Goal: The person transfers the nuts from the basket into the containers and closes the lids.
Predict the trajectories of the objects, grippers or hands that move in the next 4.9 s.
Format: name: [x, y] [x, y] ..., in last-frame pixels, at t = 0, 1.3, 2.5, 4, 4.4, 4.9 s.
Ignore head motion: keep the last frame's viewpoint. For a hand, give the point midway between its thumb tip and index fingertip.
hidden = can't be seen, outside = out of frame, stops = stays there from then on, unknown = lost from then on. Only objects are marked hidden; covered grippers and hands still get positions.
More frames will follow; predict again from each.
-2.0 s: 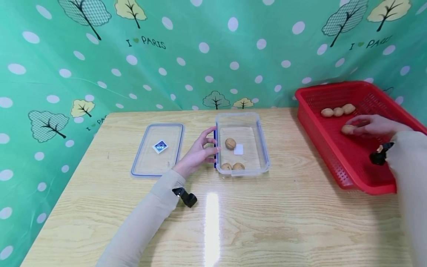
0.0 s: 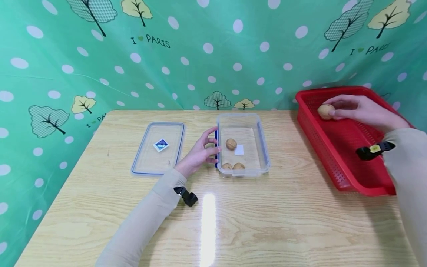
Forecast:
brown walnut: [326, 111] [282, 138] [254, 163] [249, 161] stops
right hand: [330, 109] [281, 137] [253, 163] [264, 149] [277, 140] [295, 130]

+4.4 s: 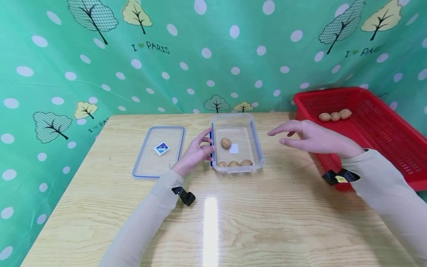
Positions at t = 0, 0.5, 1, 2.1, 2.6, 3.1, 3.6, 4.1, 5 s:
brown walnut: [324, 117] [324, 117] [324, 117] [324, 117] [324, 116] [321, 121] [318, 123] [318, 122] [316, 108]
right hand: [274, 141] [292, 131] [310, 124] [323, 115] [324, 116] [321, 122] [318, 123] [317, 122] [318, 106]

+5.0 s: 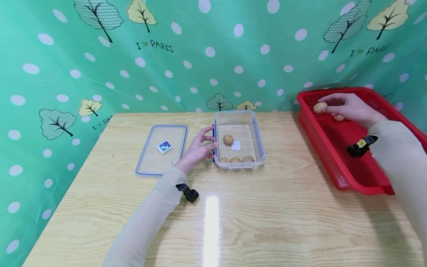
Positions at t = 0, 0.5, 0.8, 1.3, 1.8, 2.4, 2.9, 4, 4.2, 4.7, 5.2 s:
brown walnut: [320, 108] [311, 107] [297, 111] [282, 118] [268, 126] [250, 141] [239, 147] [224, 152] [225, 152] stops
right hand: [322, 105] [312, 105] [298, 109] [281, 117] [267, 125] [249, 140] [237, 146] [224, 150] [225, 149] [242, 144] [264, 132]

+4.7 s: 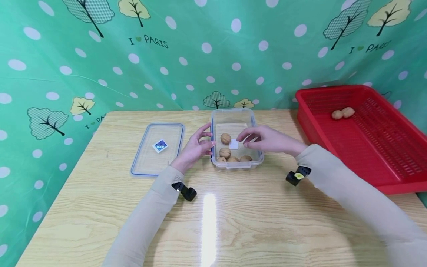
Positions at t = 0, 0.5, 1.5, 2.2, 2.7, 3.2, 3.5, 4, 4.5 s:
brown walnut: [337, 114] [337, 114] [337, 114] [337, 114] [337, 114] [337, 114] [335, 114] [330, 118] [320, 123]
right hand: [240, 144] [262, 131] [298, 106] [322, 104] [332, 107] [337, 109] [336, 111] [331, 117] [317, 124]

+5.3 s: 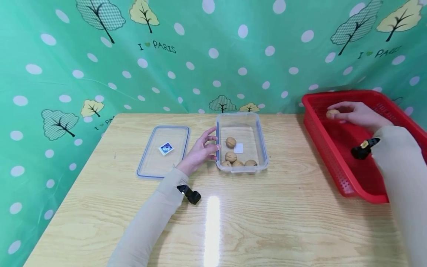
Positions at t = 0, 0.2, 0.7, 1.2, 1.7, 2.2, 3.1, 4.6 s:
brown walnut: [333, 114] [333, 110] [323, 104] [294, 114] [265, 135] [249, 148] [244, 158] [247, 157]
right hand: [331, 114] [331, 108] [321, 102] [290, 113] [261, 135] [244, 150] [241, 156] [294, 128]

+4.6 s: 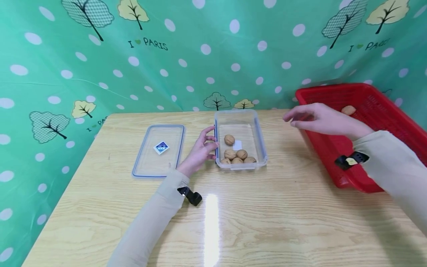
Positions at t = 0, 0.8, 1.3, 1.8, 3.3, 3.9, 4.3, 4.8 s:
brown walnut: [348, 111] [348, 111] [348, 111] [348, 110] hidden [319, 115] [325, 109] [323, 105]
right hand: [288, 123] [324, 111] [345, 111] [347, 115] [311, 122] [316, 115] [323, 110] [319, 105]

